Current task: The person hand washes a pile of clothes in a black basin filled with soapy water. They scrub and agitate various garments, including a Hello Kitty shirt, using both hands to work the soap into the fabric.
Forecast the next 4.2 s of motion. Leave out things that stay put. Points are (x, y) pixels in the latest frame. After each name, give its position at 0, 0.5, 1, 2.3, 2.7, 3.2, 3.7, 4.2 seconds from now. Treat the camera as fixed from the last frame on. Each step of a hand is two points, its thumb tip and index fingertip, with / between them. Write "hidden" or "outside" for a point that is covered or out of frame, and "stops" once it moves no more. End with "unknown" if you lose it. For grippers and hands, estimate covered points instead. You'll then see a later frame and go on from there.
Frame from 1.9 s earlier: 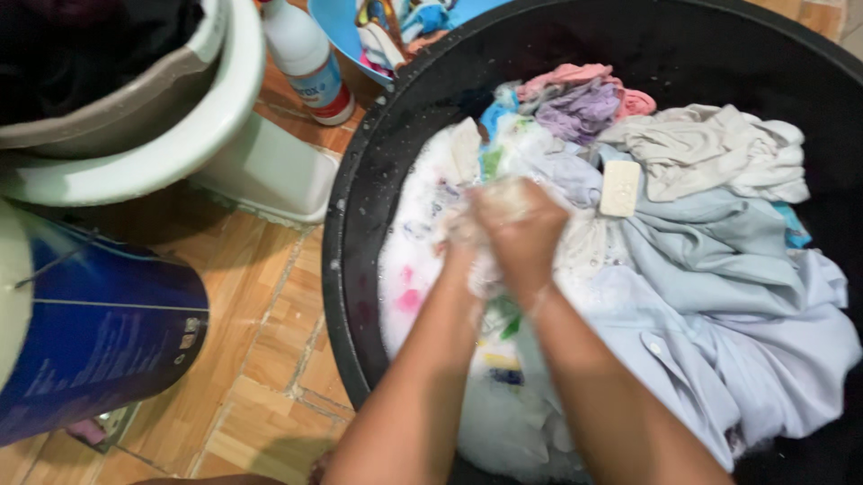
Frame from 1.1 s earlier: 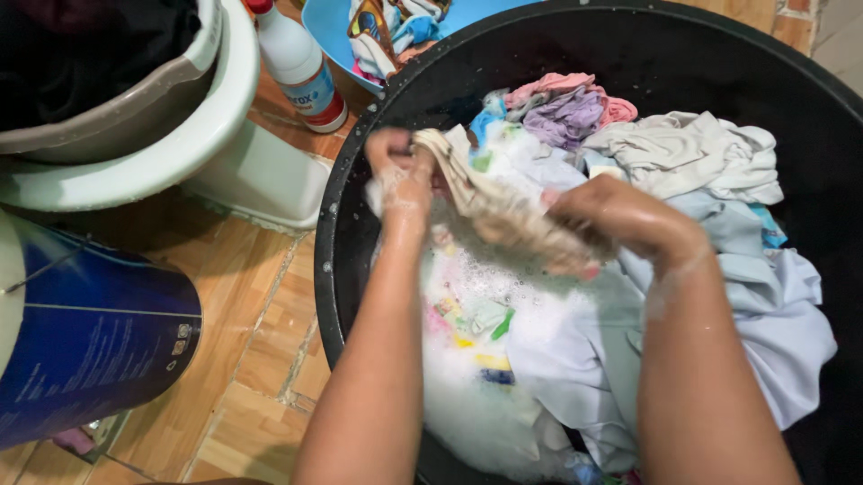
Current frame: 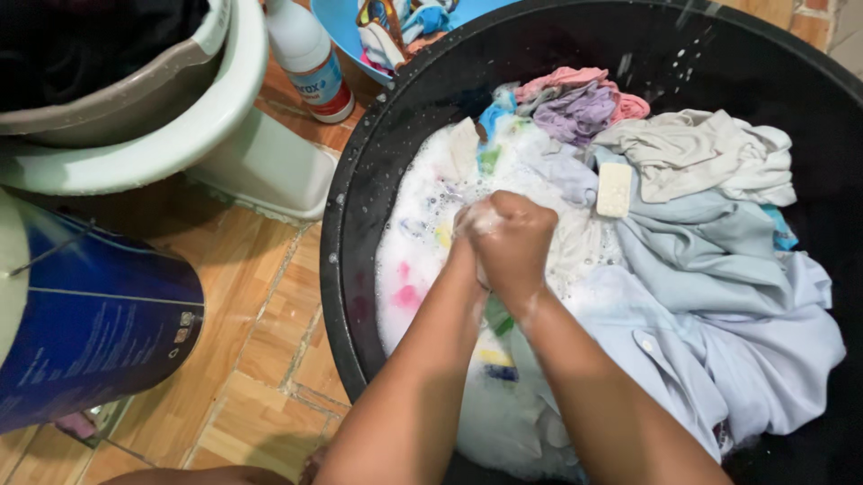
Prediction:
beige Hello Kitty shirt: (483, 229) (492, 211) (476, 226) (530, 245) (505, 206) (494, 209) (506, 207) (497, 213)
left hand: (519, 203)/(530, 208) (490, 185)/(492, 175) (476, 185)/(490, 194) (457, 193)/(460, 196) (460, 149)/(474, 146) (497, 197)/(510, 197) (471, 163)/(479, 167) (463, 185)/(472, 178)
right hand: (504, 204)/(509, 214) (523, 218)/(525, 175) (482, 195)/(478, 198) (644, 156)/(641, 142) (532, 231)/(538, 191) (495, 191)/(501, 189) (540, 190)/(571, 165) (513, 187)/(503, 177)

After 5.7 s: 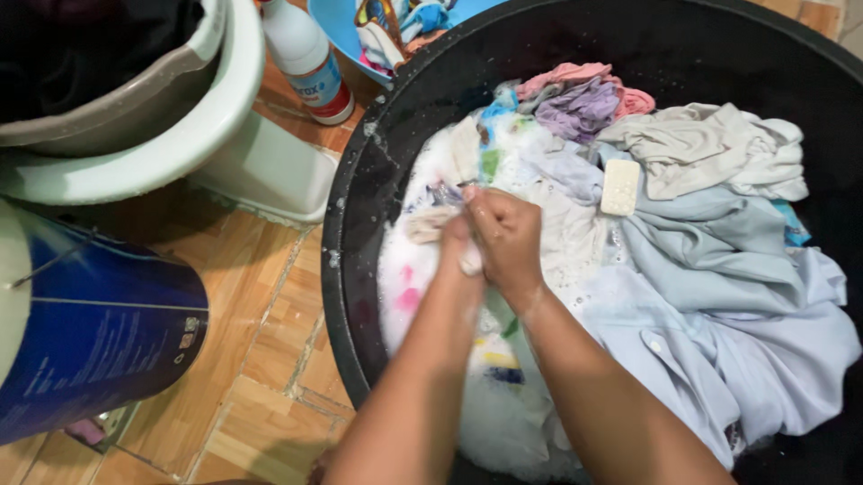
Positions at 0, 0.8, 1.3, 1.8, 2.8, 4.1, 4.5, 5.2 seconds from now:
beige Hello Kitty shirt: (458, 232) (492, 193) (525, 222) (487, 195) (494, 246) (507, 213) (474, 201) (507, 206)
left hand: (477, 193)/(492, 196) (434, 153)/(454, 153) (496, 200)/(514, 198) (467, 201)/(450, 187) (472, 225)/(437, 217) (480, 155)/(484, 170) (418, 132)/(427, 143) (470, 158)/(482, 173)
right hand: (484, 196)/(480, 214) (541, 194)/(536, 201) (516, 194)/(515, 197) (523, 229)/(547, 218) (513, 223)/(530, 167) (530, 176)/(572, 153) (528, 209)/(516, 186) (523, 176)/(538, 175)

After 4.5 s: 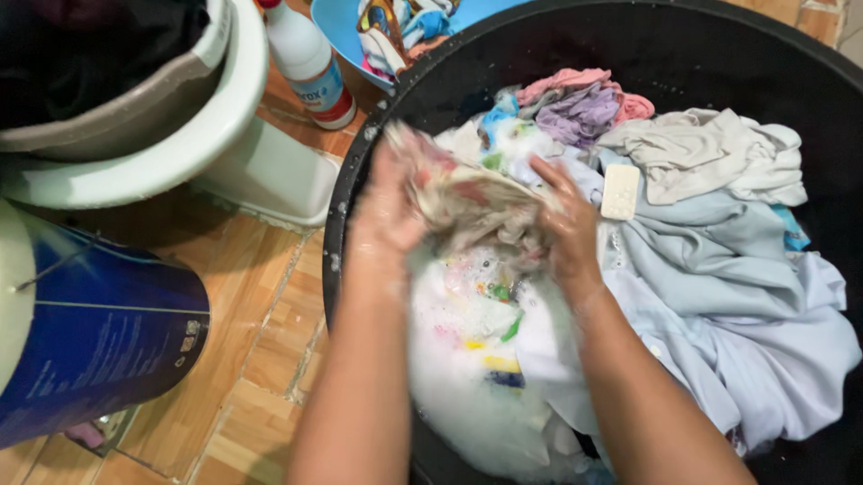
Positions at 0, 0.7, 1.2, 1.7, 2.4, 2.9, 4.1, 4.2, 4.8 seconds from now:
beige Hello Kitty shirt: (475, 205) (508, 209) (504, 210) (513, 212) (503, 209) (476, 213) (540, 221) (542, 222) (530, 239)
white bar of soap: (620, 191) (620, 191) (620, 191) (620, 177) (564, 204) (526, 221) hidden hidden (608, 202)
left hand: (419, 136)/(429, 148) (471, 162)/(483, 177) (488, 232)/(478, 219) (505, 165)/(507, 152) (476, 230)/(476, 216) (482, 181)/(477, 151) (439, 230)/(423, 227) (439, 203)/(425, 204) (496, 208)/(495, 212)
right hand: (529, 213)/(517, 190) (524, 179)/(538, 179) (499, 252)/(489, 225) (600, 200)/(620, 160) (497, 245)/(499, 232) (504, 233)/(521, 195) (443, 282)/(455, 259) (452, 281)/(463, 265) (588, 196)/(600, 177)

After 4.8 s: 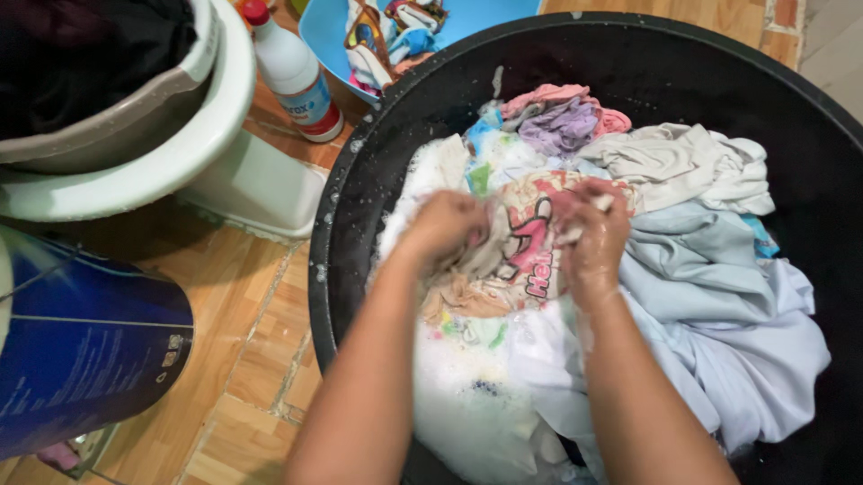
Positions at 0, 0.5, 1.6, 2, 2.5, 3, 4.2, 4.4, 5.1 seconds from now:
beige Hello Kitty shirt: (519, 245) (553, 240) (547, 239) (556, 241) (512, 211) (559, 222) (557, 233) (549, 242) (467, 234)
white bar of soap: (593, 209) hidden hidden hidden hidden hidden hidden hidden (640, 225)
left hand: (486, 215)/(485, 219) (490, 213)/(500, 222) (481, 200)/(492, 217) (501, 204)/(505, 210) (482, 156)/(497, 155) (498, 201)/(504, 205) (568, 208)/(569, 216) (547, 192)/(536, 200) (488, 192)/(503, 195)
right hand: (574, 204)/(585, 185) (499, 214)/(507, 193) (489, 227)/(491, 212) (496, 208)/(498, 192) (579, 196)/(578, 171) (501, 214)/(501, 202) (574, 192)/(571, 178) (607, 202)/(622, 173) (466, 210)/(470, 202)

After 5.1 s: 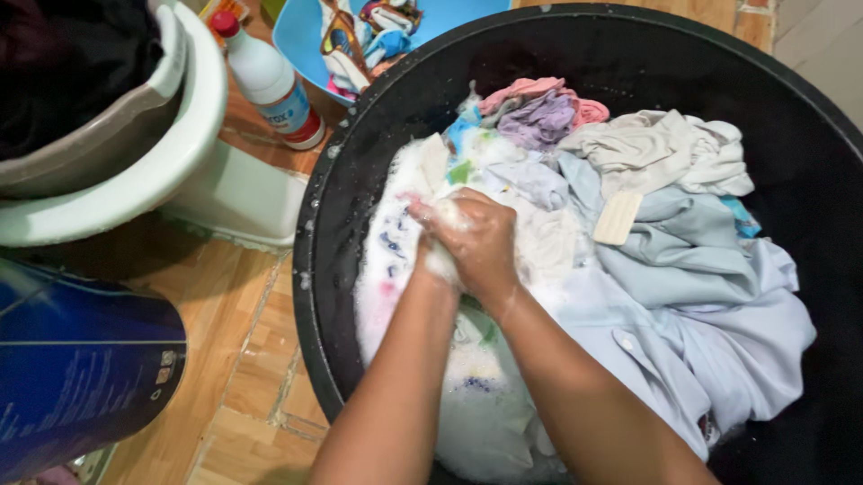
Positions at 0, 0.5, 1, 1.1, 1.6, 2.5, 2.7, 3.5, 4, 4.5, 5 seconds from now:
beige Hello Kitty shirt: (445, 236) (474, 234) (464, 231) (451, 246) (454, 248) (455, 245) (457, 230) (426, 209) (444, 233) (448, 236) (472, 208)
left hand: (465, 192)/(481, 194) (471, 190)/(480, 195) (413, 176)/(433, 176) (431, 191)/(448, 191) (460, 192)/(476, 196) (462, 206)/(474, 202) (462, 203)/(473, 202) (397, 154)/(411, 146) (431, 180)/(447, 182) (465, 203)/(468, 202) (448, 170)/(442, 169)
right hand: (440, 212)/(443, 204) (508, 184)/(525, 188) (480, 216)/(480, 202) (441, 217)/(441, 212) (464, 199)/(481, 211) (466, 212)/(468, 215) (460, 222)/(456, 225) (494, 205)/(496, 184) (445, 212)/(448, 217) (468, 207)/(465, 211) (500, 227)/(514, 183)

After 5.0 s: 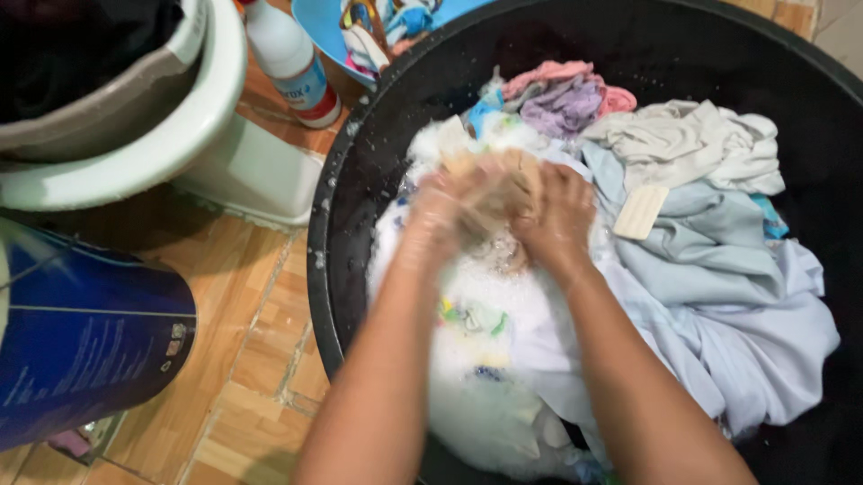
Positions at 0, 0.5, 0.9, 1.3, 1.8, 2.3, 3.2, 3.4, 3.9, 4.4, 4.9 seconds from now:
beige Hello Kitty shirt: (496, 199) (469, 218) (499, 208) (494, 186) (468, 168) (475, 214) (481, 198) (475, 227) (490, 184) (470, 176) (478, 223)
left hand: (475, 159)/(469, 158) (477, 189)/(498, 196) (478, 169)/(483, 170) (355, 122)/(391, 121) (404, 148)/(427, 133) (495, 198)/(514, 200) (440, 166)/(476, 167) (468, 196)/(492, 197) (454, 164)/(476, 163) (416, 144)/(425, 135) (483, 200)/(505, 202)
right hand: (523, 220)/(540, 176) (475, 196)/(479, 190) (520, 167)/(533, 176) (628, 134)/(639, 135) (520, 209)/(535, 160) (497, 192)/(498, 201) (476, 201)/(477, 180) (464, 206)/(467, 211) (527, 166)/(550, 157) (533, 190)/(522, 160) (478, 207)/(487, 202)

